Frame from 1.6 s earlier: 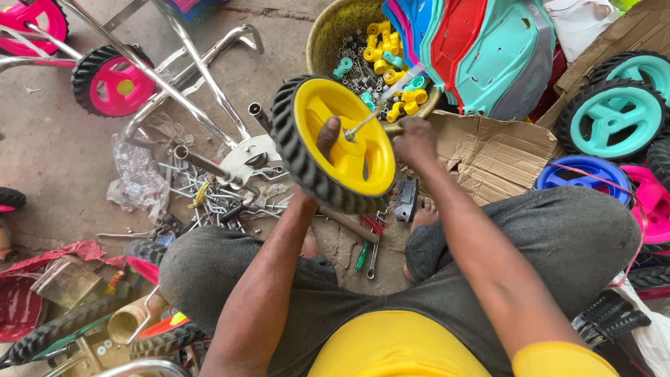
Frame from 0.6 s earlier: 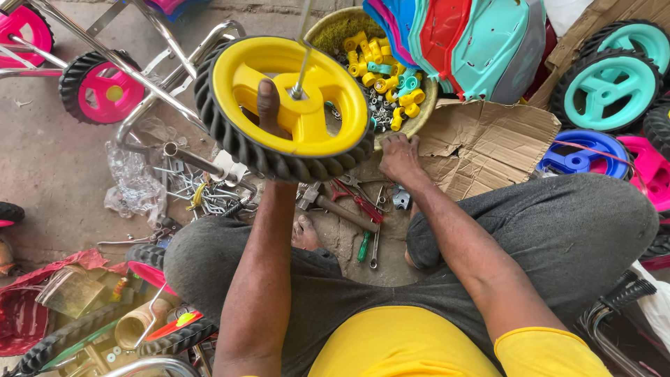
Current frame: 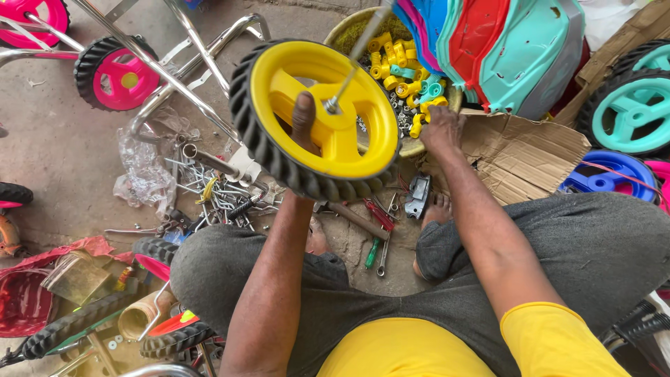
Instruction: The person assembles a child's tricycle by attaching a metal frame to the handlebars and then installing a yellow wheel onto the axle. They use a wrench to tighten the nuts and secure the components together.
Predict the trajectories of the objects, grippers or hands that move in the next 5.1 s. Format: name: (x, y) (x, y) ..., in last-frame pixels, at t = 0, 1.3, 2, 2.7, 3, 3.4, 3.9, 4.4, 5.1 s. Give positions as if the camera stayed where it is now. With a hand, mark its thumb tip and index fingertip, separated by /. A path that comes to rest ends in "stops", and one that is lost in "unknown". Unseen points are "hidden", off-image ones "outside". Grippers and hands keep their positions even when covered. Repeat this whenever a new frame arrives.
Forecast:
yellow wheel with black tyre and metal crank axle: (317, 117) (336, 87) (557, 190) (515, 152) (509, 173) (497, 179) (516, 179) (529, 138) (367, 79)
torn brown cardboard sheet: (518, 157) (518, 157) (518, 157) (446, 203) (465, 151) (460, 144) (490, 146) (538, 169) (538, 169)
lime green plastic hub cap: hidden hidden hidden (499, 241) (499, 241) (501, 243) (512, 233) (540, 212) (419, 177)
left hand: (302, 107)/(310, 98) (332, 80)/(339, 65) (519, 162)/(519, 152) (522, 146)/(523, 133) (508, 153)/(499, 161) (505, 163)/(486, 162) (535, 169)/(507, 160) (558, 141)/(529, 124) (398, 55)/(384, 46)
right hand: (433, 128)/(432, 108) (539, 103)/(547, 100) (602, 266)/(600, 258) (453, 226)/(465, 216) (459, 224)/(467, 218) (489, 245)/(503, 238) (498, 239)/(511, 232) (530, 212)/(534, 209) (420, 207)/(421, 195)

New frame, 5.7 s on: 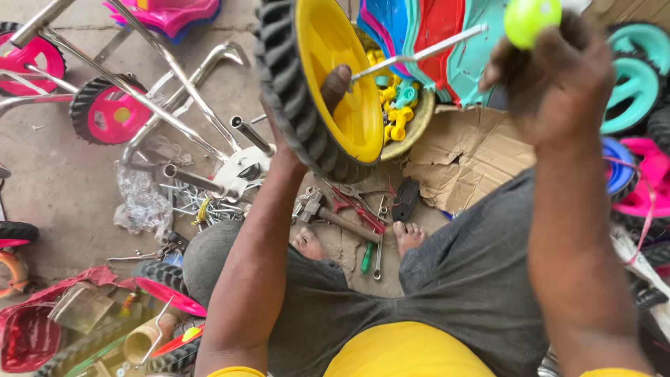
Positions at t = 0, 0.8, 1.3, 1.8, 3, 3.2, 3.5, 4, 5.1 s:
yellow wheel with black tyre and metal crank axle: (319, 84) (348, 110) (356, 107) (350, 115) (294, 85) (317, 92) (340, 110) (317, 94) (341, 121)
lime green plastic hub cap: (532, 18) (452, 76) (389, 107) (375, 106) (309, 67) (339, 81) (361, 103) (337, 81) (363, 115)
yellow plastic axle bracket: hidden hidden hidden hidden hidden hidden (414, 111) (405, 87) (428, 51)
left hand: (344, 70)/(332, 61) (366, 92)/(349, 73) (375, 91)/(359, 89) (377, 112)/(365, 87) (287, 64)/(289, 53) (324, 81)/(322, 72) (341, 102)/(336, 96) (322, 74)/(318, 67) (357, 108)/(336, 103)
right hand: (545, 34)/(524, 41) (474, 80)/(451, 81) (420, 100)/(425, 77) (381, 120)/(386, 96) (378, 205)/(368, 195) (389, 141)/(388, 123) (401, 133)/(407, 128) (400, 88)/(405, 76) (457, 46)/(429, 39)

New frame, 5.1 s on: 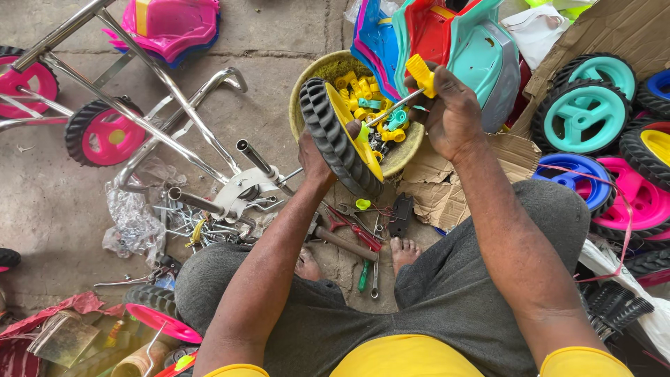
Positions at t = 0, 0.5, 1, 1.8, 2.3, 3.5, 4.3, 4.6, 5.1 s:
yellow wheel with black tyre and metal crank axle: (341, 138) (339, 141) (340, 139) (362, 142) (360, 128) (291, 115) (300, 114) (315, 117) (327, 122)
lime green plastic hub cap: (362, 133) (360, 135) (362, 131) (385, 135) (382, 121) (306, 95) (320, 100) (335, 109) (350, 115)
yellow plastic axle bracket: (421, 74) (394, 107) (401, 112) (418, 103) (539, 59) hidden hidden hidden hidden
yellow plastic axle bracket: hidden hidden hidden hidden hidden (388, 125) (395, 123) (398, 123) (430, 115)
small metal washer: hidden hidden hidden hidden hidden hidden (392, 121) (400, 111) (428, 77)
left hand: (357, 127)/(336, 122) (353, 125)/(338, 123) (352, 116)/(340, 115) (374, 121)/(377, 120) (374, 119)/(352, 111) (298, 91)/(297, 97) (304, 89)/(304, 98) (316, 91)/(310, 103) (337, 97)/(317, 100)
right hand: (447, 70)/(421, 65) (419, 84)/(413, 77) (393, 130)/(399, 99) (422, 119)/(414, 86) (536, 35)/(531, 41) (396, 137)/(396, 132) (388, 128)/(390, 119) (384, 94)/(384, 92) (438, 76)/(437, 72)

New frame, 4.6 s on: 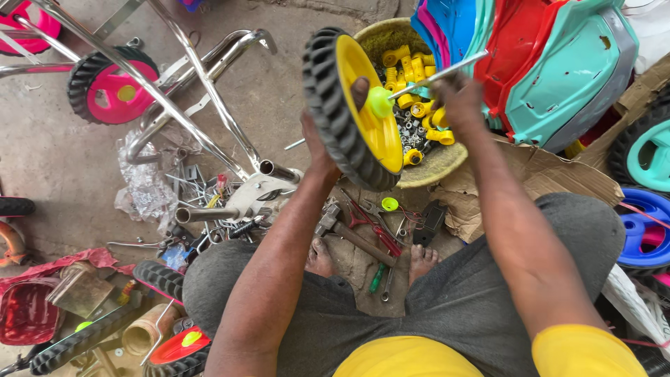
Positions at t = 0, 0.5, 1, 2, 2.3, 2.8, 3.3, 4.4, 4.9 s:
yellow wheel with black tyre and metal crank axle: (354, 108) (369, 119) (373, 127) (404, 141) (403, 133) (399, 134) stops
lime green plastic hub cap: (379, 102) (398, 115) (404, 125) (432, 138) (431, 128) (423, 125) stops
yellow plastic axle bracket: (442, 115) (498, 132) (476, 153) (464, 179) (461, 172) (525, 99) (545, 97) (481, 104) (477, 109)
small metal washer: (448, 102) (509, 84) (472, 116) (445, 122) (448, 123) (437, 121) stops
left hand: (363, 79)/(349, 87) (390, 94)/(361, 88) (396, 108)/(366, 98) (413, 111)/(406, 91) (417, 105)/(407, 97) (418, 105)/(391, 116) (420, 107)/(389, 115) (418, 104)/(396, 111) (412, 105)/(390, 116)
right hand: (432, 78)/(433, 75) (524, 87)/(521, 80) (472, 112)/(476, 101) (439, 147)/(434, 120) (444, 138)/(442, 120) (546, 91)/(548, 79) (576, 96)/(579, 81) (474, 134)/(494, 85) (467, 123)/(477, 103)

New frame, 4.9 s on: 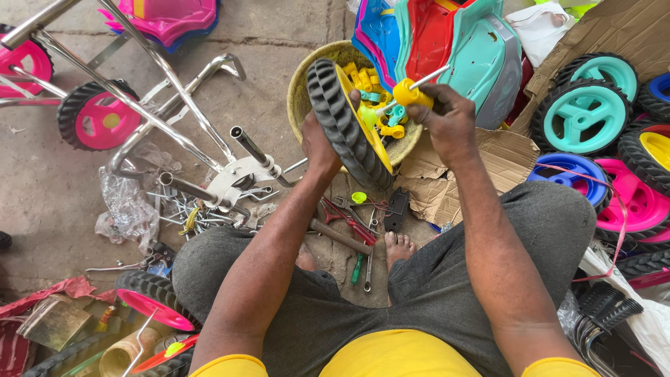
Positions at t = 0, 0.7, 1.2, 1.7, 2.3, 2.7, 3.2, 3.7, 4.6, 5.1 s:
yellow wheel with black tyre and metal crank axle: (349, 125) (345, 136) (345, 136) (346, 129) (342, 129) (344, 134) (322, 116) (307, 99) (323, 123) (325, 123)
lime green plastic hub cap: (367, 116) (364, 129) (362, 129) (371, 114) (368, 123) (370, 130) (346, 105) (320, 79) (337, 103) (339, 105)
yellow plastic axle bracket: (411, 95) (398, 116) (377, 125) (379, 120) (391, 112) (412, 113) (487, 95) (382, 121) hidden hidden
small metal washer: (379, 112) hidden hidden hidden (377, 118) (381, 126) hidden hidden hidden hidden
left hand: (356, 96)/(344, 112) (354, 112)/(337, 111) (346, 104)/(335, 110) (366, 116)/(345, 112) (362, 118)/(356, 108) (364, 119)/(351, 100) (326, 97)/(324, 88) (302, 84)/(311, 79) (323, 101)/(326, 99) (325, 102)/(326, 96)
right hand: (404, 107)/(411, 91) (405, 125)/(402, 109) (370, 139)/(372, 123) (372, 135)/(377, 119) (384, 128)/(387, 115) (408, 128)/(407, 109) (467, 84)/(473, 85) (373, 121)/(379, 121) (372, 129)/(378, 122) (378, 131)/(377, 125)

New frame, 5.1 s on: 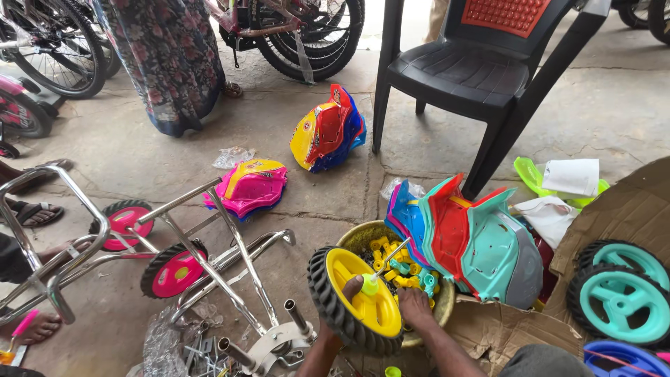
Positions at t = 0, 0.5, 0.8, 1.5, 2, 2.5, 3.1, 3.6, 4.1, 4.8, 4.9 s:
yellow wheel with black tyre and metal crank axle: (356, 299) (359, 306) (368, 315) (364, 317) (370, 310) (373, 301) (368, 305) (368, 306) (374, 306) (370, 303) (369, 296)
lime green plastic hub cap: (368, 285) (376, 294) (386, 304) (383, 306) (391, 303) (395, 298) (388, 300) (387, 300) (389, 299) (386, 295) (386, 291)
yellow plastic axle bracket: hidden (464, 253) (469, 270) (458, 274) (455, 274) (464, 268) (429, 281) (421, 287) (423, 279) stops
small metal washer: hidden hidden hidden (392, 300) (400, 298) (403, 292) hidden hidden hidden hidden hidden
left hand: (358, 283)/(358, 276) (365, 289)/(353, 284) (378, 300)/(364, 291) (373, 304)/(359, 290) (385, 300)/(370, 291) (391, 291)/(371, 287) (382, 287)/(368, 287) (369, 278)/(365, 278) (369, 272)/(377, 269) (369, 272)/(368, 269) (372, 270)/(369, 273)
right hand: (401, 301)/(401, 295) (442, 254)/(446, 250) (443, 262)/(449, 256) (433, 279)/(434, 261) (434, 283)/(435, 268) (446, 280)/(439, 259) (416, 296)/(416, 273) (411, 316)/(413, 263) (397, 314)/(398, 275) (417, 292)/(425, 276) (421, 293)/(427, 277)

